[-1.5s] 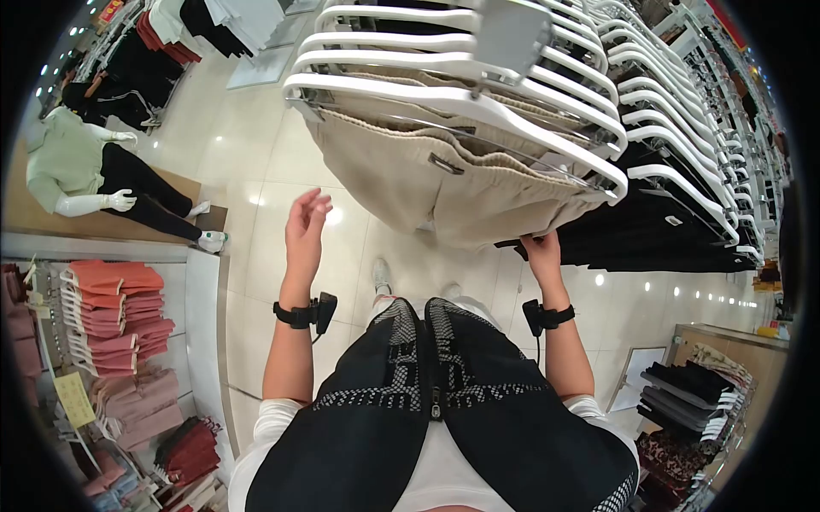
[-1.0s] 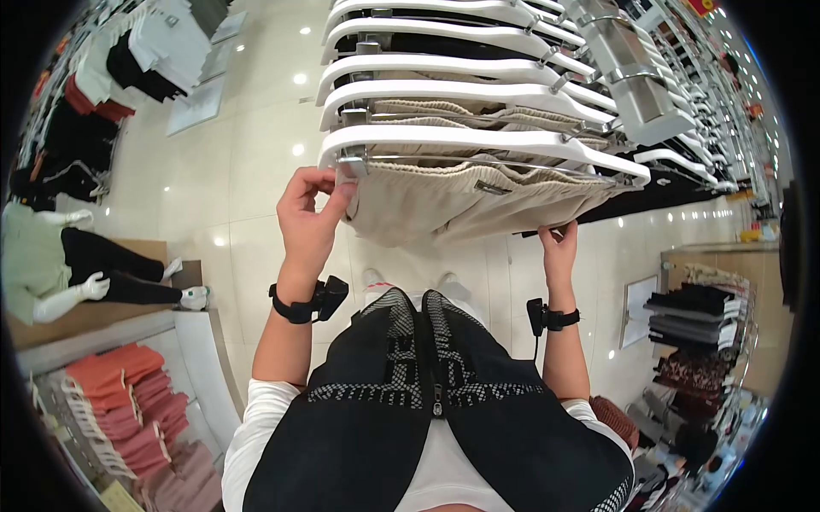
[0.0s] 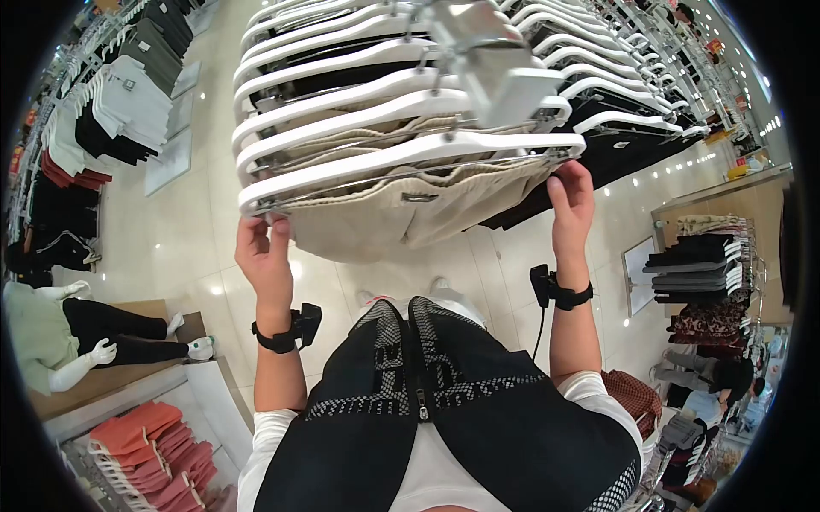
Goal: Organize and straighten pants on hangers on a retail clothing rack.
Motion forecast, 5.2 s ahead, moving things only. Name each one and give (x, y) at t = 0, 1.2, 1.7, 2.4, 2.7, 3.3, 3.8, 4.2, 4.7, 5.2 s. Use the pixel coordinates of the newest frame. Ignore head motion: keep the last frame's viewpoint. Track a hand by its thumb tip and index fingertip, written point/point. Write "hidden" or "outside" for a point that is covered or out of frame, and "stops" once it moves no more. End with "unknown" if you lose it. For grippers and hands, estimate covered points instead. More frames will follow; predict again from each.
beige pants on white hanger: (407, 207) (408, 216) (414, 211) (428, 220) (424, 228) (393, 287) (371, 285) (377, 270) (402, 209) (402, 209)
left hand: (277, 219)/(272, 210) (305, 224)/(257, 186) (318, 247)/(290, 188) (313, 211)/(281, 156) (303, 218)/(299, 144) (238, 126)/(275, 106) (257, 112)/(278, 96) (293, 181)/(302, 172) (333, 281)/(326, 282) (403, 277)/(398, 275)
right hand: (549, 179)/(558, 161) (573, 166)/(547, 132) (594, 151)/(566, 129) (576, 161)/(554, 146) (572, 172)/(556, 155) (590, 283)/(574, 242) (565, 292)/(549, 261) (533, 226)/(540, 209) (600, 321)/(590, 287) (602, 320)/(599, 305)

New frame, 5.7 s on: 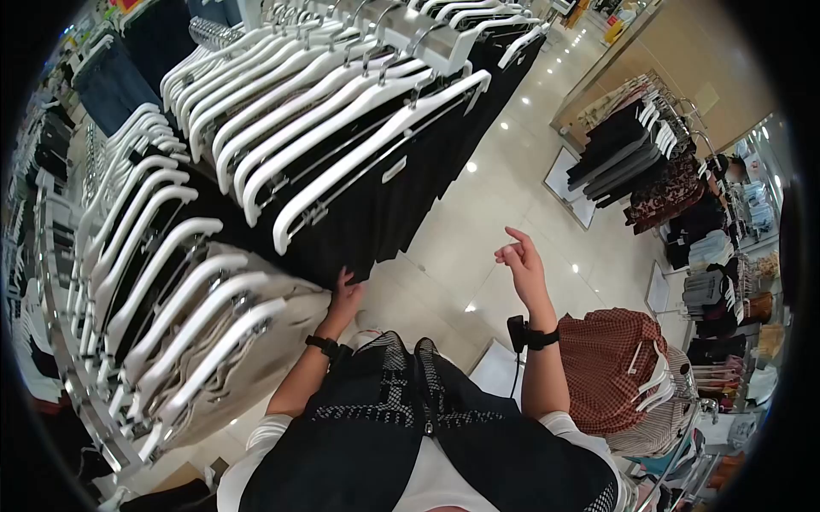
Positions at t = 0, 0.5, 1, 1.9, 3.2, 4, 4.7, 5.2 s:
black pants with silver buckle on white hanger: (372, 198) (372, 198) (391, 205) (536, 187) (482, 288) (395, 209) (474, 117) (440, 54)
left hand: (360, 286)/(343, 267) (335, 287)/(319, 281) (374, 292)/(363, 291) (418, 363)/(417, 320) (417, 350)/(429, 325) (395, 315)/(384, 310) (368, 250)/(356, 215) (360, 196)/(353, 158)
right hand: (504, 248)/(504, 231) (471, 178)/(472, 162) (439, 193)/(433, 184) (525, 189)/(483, 180) (489, 290)/(463, 288) (483, 168)/(471, 161) (445, 102)/(447, 80) (476, 93)/(485, 77)

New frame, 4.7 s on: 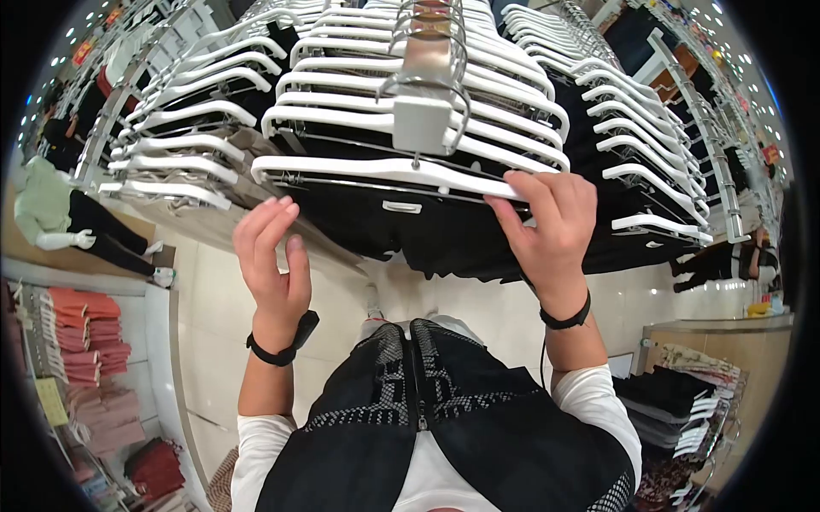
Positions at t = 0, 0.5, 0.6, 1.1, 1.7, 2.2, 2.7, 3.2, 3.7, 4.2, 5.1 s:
black pants with silver buckle on white hanger: (404, 224) (396, 202) (397, 213) (425, 276) (413, 344) (372, 360) (342, 334) (339, 308) (373, 315) (412, 329) (379, 346)
black pants with small gold ornament on white hanger: (410, 145) (410, 145) (410, 145) (410, 145) (414, 218) (430, 238) (372, 301) (356, 294) (389, 295) (413, 305) (388, 316)
left hand: (287, 237)/(292, 205) (311, 197)/(322, 164) (314, 210)/(325, 185) (390, 225)/(365, 237) (362, 309)/(338, 335) (334, 324)/(294, 328) (345, 287)/(319, 255) (338, 262)/(314, 253) (356, 264)/(339, 260) (383, 304)/(382, 302) (344, 284)/(325, 305)
right hand: (498, 199)/(510, 179) (526, 219)/(552, 212) (536, 244)/(556, 246) (469, 278)/(489, 260) (495, 181)/(509, 152) (551, 195)/(589, 195) (448, 310)/(468, 317) (399, 347)/(425, 324) (426, 337)/(420, 294) (462, 335)/(448, 297) (525, 161)/(546, 119)

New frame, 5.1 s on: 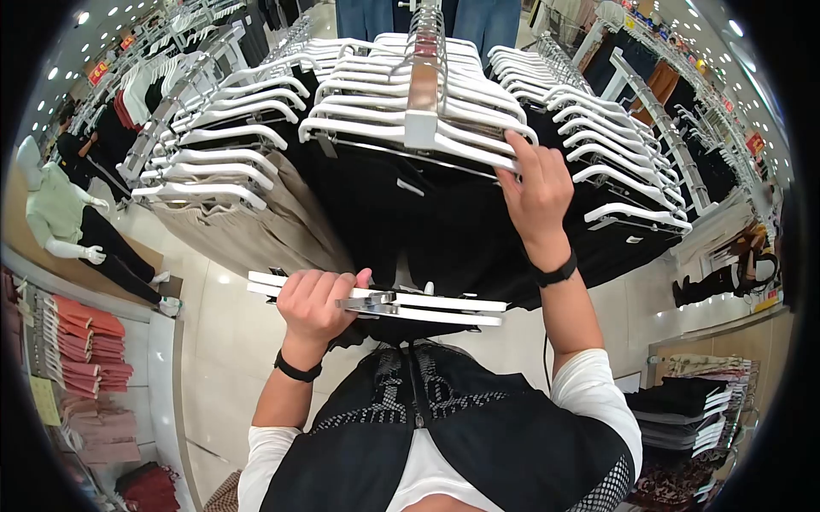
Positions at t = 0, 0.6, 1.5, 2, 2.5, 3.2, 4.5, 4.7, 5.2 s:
black pants with silver buckle on white hanger: (391, 323) (394, 310) (382, 336) (363, 342) (366, 320) (399, 308) (395, 314) (395, 309) (396, 291)
black pants with small gold ornament on white hanger: (397, 307) (408, 303) (390, 321) (374, 328) (376, 310) (401, 295) (403, 298) (406, 296) (404, 275)
black pants with silver bar on white hanger: (410, 211) (424, 274) (399, 294) (378, 302) (382, 284) (411, 270) (405, 202) (410, 202) (413, 194)
left hand: (362, 268)/(346, 286) (394, 256)/(393, 242) (355, 275)/(353, 270) (329, 284)/(323, 282) (340, 262)/(339, 253) (381, 249)/(382, 238) (367, 254)/(353, 268) (370, 249)/(354, 267) (371, 236)/(362, 239)
right hand: (500, 167)/(509, 130) (503, 267)/(525, 259) (494, 155)/(516, 114) (484, 142)/(497, 114) (458, 285)/(450, 233) (465, 285)/(465, 245) (461, 142)/(471, 139) (468, 146)/(476, 140) (459, 280)/(449, 253)

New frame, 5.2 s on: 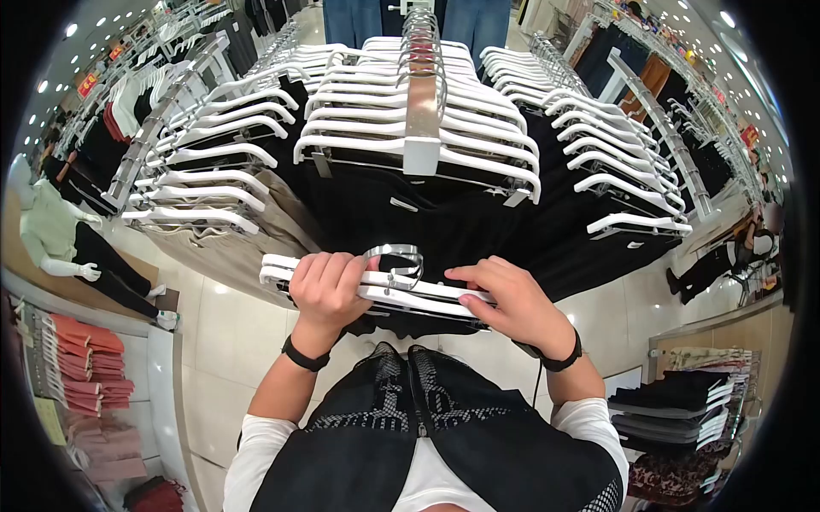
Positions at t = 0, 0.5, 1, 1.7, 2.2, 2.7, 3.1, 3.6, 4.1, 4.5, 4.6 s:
black pants with silver buckle on white hanger: (397, 314) (404, 314) (399, 321) (391, 303) (411, 272) (411, 250) (403, 246) stops
black pants with small gold ornament on white hanger: (404, 292) (418, 283) (417, 233) (413, 225) (407, 169) (407, 169) (407, 169) (407, 169) hidden hidden hidden
left hand: (369, 260)/(361, 264) (384, 261)/(385, 240) (383, 262)/(363, 263) (369, 238)/(349, 241) (391, 167)/(369, 175) (383, 176)/(374, 166) (340, 218)/(337, 201) (389, 277)/(394, 267) (499, 314)/(510, 304) (559, 292)/(550, 255) (559, 284)/(545, 246)
right hand: (462, 302)/(451, 275) (472, 291)/(470, 265) (503, 195)/(504, 180) (479, 180)/(473, 162) (508, 239)/(510, 217) (487, 206)/(489, 190) (494, 228)/(515, 190) (523, 270)/(562, 240) (590, 313)/(613, 285) (630, 347)/(648, 324) (631, 350)/(648, 328)

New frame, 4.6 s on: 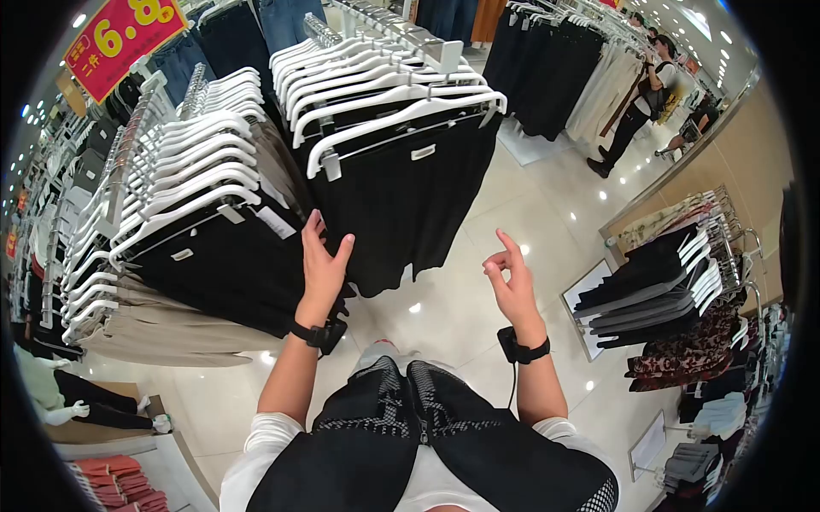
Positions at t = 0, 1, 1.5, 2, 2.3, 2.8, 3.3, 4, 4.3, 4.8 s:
left hand: (350, 238)/(315, 210) (349, 226)/(340, 219) (353, 245)/(344, 241) (391, 258)/(377, 260) (423, 261)/(407, 272) (471, 195)/(452, 191) (514, 135)/(477, 128) (514, 123)/(477, 114) (490, 116)/(471, 107) (494, 121)/(485, 122)
right hand: (487, 265)/(498, 231) (512, 100)/(493, 92) (501, 92)/(485, 91) (510, 108)/(488, 93) (502, 100)/(488, 78) (506, 120)/(499, 104) (528, 129)/(506, 118) (501, 90)/(481, 73) (475, 63)/(456, 49) (438, 54)/(422, 36)

